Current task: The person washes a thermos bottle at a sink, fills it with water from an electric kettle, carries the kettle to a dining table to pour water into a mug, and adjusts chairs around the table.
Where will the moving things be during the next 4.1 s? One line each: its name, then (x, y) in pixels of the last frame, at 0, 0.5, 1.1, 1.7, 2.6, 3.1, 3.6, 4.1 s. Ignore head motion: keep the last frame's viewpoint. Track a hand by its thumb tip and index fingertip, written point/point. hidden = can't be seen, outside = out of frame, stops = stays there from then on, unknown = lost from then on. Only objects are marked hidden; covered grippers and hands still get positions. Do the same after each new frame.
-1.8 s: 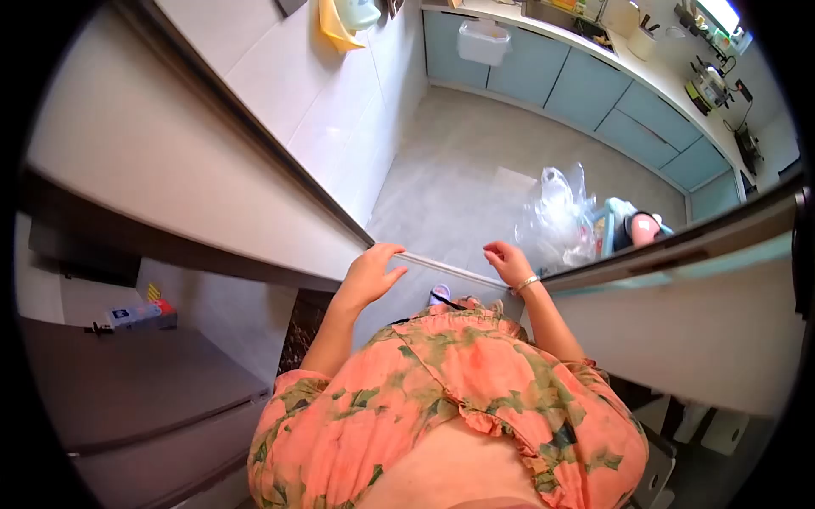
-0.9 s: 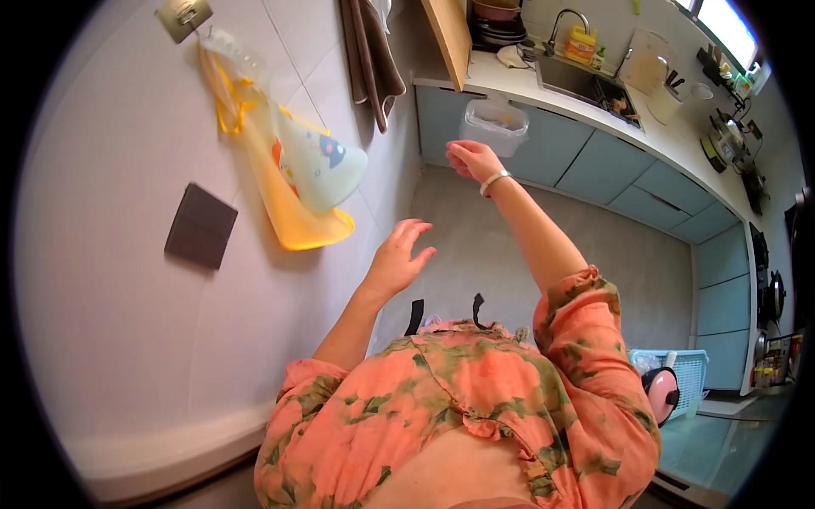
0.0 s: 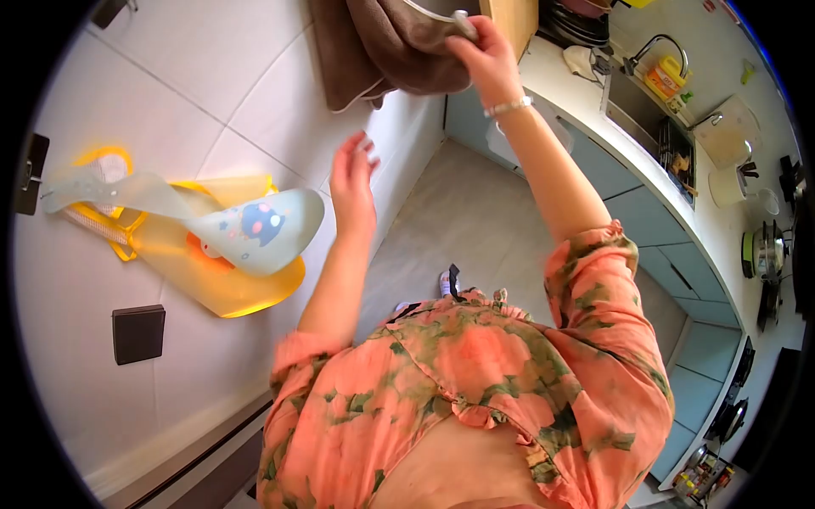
brown hand towel: (388, 46) (394, 102) (378, 95) (406, 95) (352, 129) (358, 51) stops
left hand: (365, 149)/(366, 138) (425, 60)/(411, 36) (443, 74)/(432, 45) (400, 22)/(393, 10) (412, 58)/(398, 46) (373, 69)/(392, 63) (370, 146)/(376, 146) (456, 281)/(455, 273)
right hand: (444, 40)/(447, 32) (423, 52)/(414, 23) (407, 66)/(393, 54) (424, 25)/(388, 34) (395, 16)/(383, 36) (425, 69)/(377, 81) (472, 230)/(485, 197) (447, 412)/(462, 409)

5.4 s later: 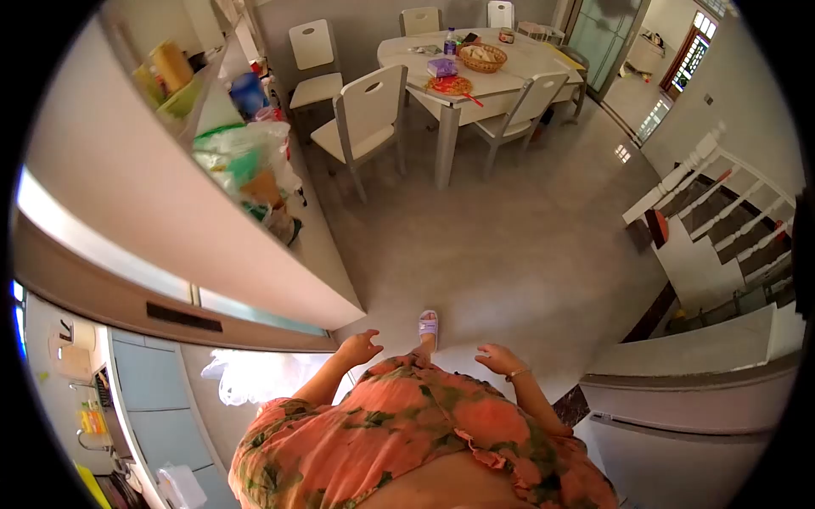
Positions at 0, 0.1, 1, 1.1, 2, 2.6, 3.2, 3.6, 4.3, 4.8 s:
left hand: (382, 349)/(377, 334) (388, 321)/(384, 308) (481, 172)/(478, 171) (490, 159)/(486, 158) (562, 86)/(562, 86) (609, 105)/(609, 105) (625, 79)/(626, 79) (631, 96)/(630, 97) (612, 80)/(610, 81) (648, 80)/(646, 81)
right hand: (476, 358)/(480, 348) (480, 323)/(484, 316) (545, 171)/(544, 172) (545, 158)/(545, 159) (586, 173)/(583, 179) (644, 174)/(645, 178) (641, 142)/(641, 147) (652, 148)/(652, 151) (655, 116)/(655, 120) (658, 99)/(658, 101)

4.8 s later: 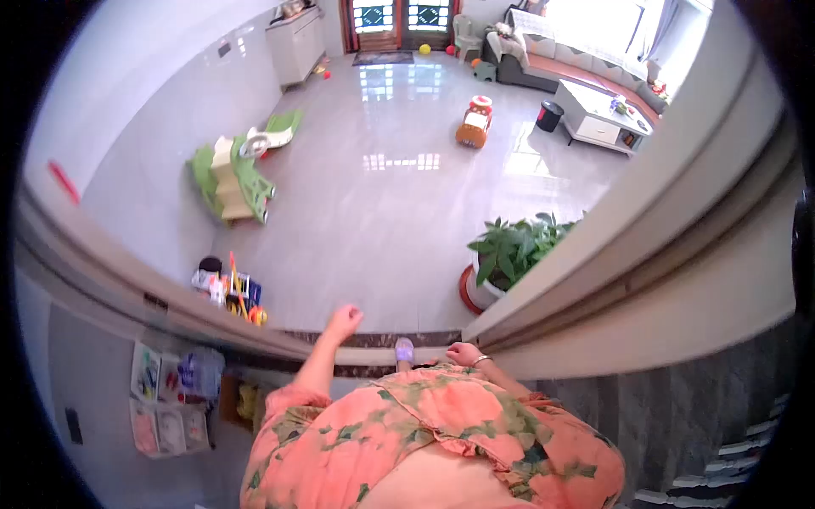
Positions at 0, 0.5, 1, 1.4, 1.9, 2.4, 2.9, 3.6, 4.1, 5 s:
left hand: (363, 314)/(357, 311) (317, 279)/(314, 288) (407, 126)/(406, 126) (446, 133)/(440, 135) (473, 110)/(470, 111) (573, 104)/(572, 106) (558, 108)/(555, 109) (644, 120)/(642, 121) (632, 126)/(628, 127) (671, 139)/(669, 139)
right hand: (445, 353)/(448, 352) (449, 245)/(453, 246) (472, 185)/(475, 191) (528, 151)/(530, 156) (555, 165)/(553, 170) (578, 156)/(575, 160) (626, 149)/(626, 154) (649, 157)/(647, 160) (676, 159)/(675, 161) (692, 167)/(691, 170)

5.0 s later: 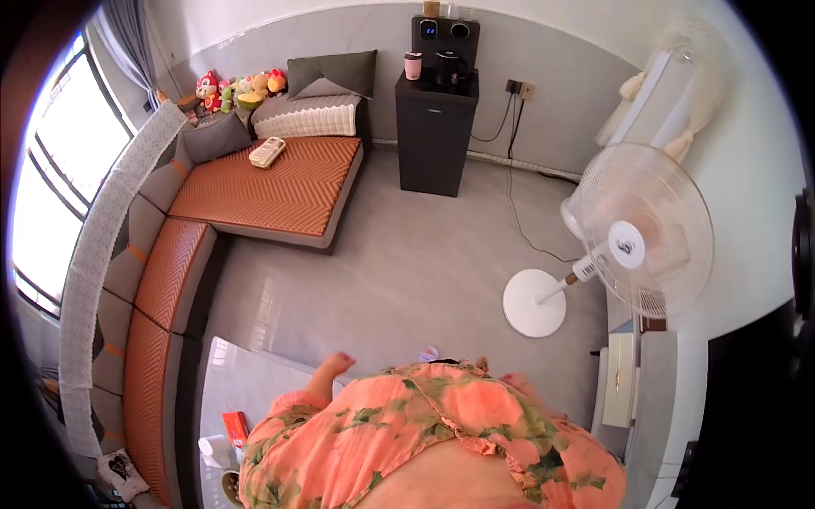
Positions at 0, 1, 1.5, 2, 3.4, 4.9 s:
pink thermos bottle: (413, 69) (413, 69) (415, 71) (420, 59) (367, 188) outside
black and pink thermos lid: (413, 56) (413, 56) (414, 59) (419, 42) (365, 172) hidden
left hand: (356, 361)/(349, 364) (376, 123)/(375, 121) (400, 72)/(399, 65) (419, 53)/(426, 44) (380, 175)/(348, 170) unknown
right hand: (495, 379)/(499, 381) (414, 86)/(429, 82) (408, 73)/(422, 65) (416, 59)/(413, 54) (382, 192)/(350, 203) outside

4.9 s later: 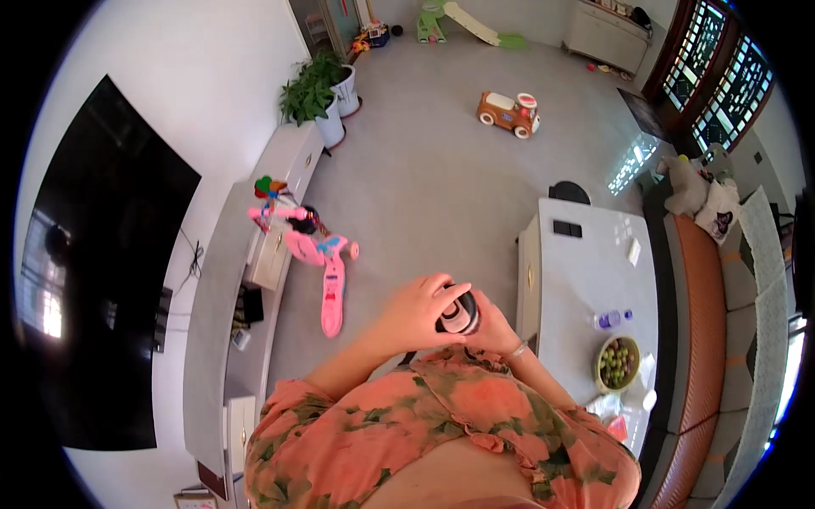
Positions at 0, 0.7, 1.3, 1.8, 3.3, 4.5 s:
pink thermos bottle: (457, 324) (423, 69) (417, 14) outside (296, 3) (212, 46)
black and pink thermos lid: (456, 312) (419, 49) (412, 3) outside outside (210, 41)
left hand: (459, 338)/(470, 289) (428, 86)/(420, 67) (418, 22)/(419, 11) (396, 4)/outside (299, 6)/(292, 6) (216, 47)/(208, 50)
right hand: (450, 337)/(460, 290) (424, 97)/(420, 85) (419, 29)/(419, 24) (395, 10)/(390, 8) (300, 9)/(294, 12) (217, 51)/(211, 54)

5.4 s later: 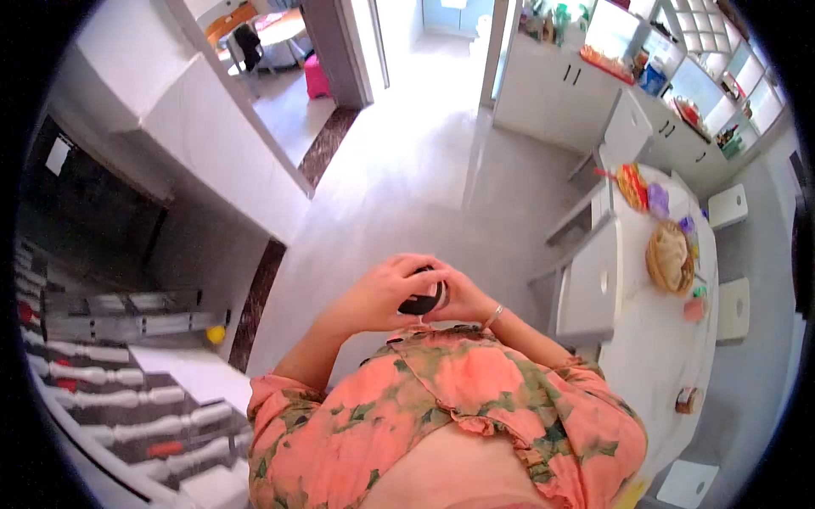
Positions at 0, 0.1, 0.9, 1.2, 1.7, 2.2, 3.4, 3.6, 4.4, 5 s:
pink thermos bottle: (434, 299) (430, 255) (427, 32) (420, 14) outside outside outside outside outside outside
black and pink thermos lid: (422, 291) (417, 243) (422, 25) (415, 8) outside outside outside outside stops
left hand: (420, 312)/(441, 265) (416, 261)/(436, 216) (424, 25)/(425, 17) (408, 10)/(424, 1) outside outside outside outside stops
right hand: (421, 318)/(417, 267) (416, 274)/(414, 226) (418, 38)/(419, 30) (414, 17)/(414, 11) outside outside outside outside outside outside

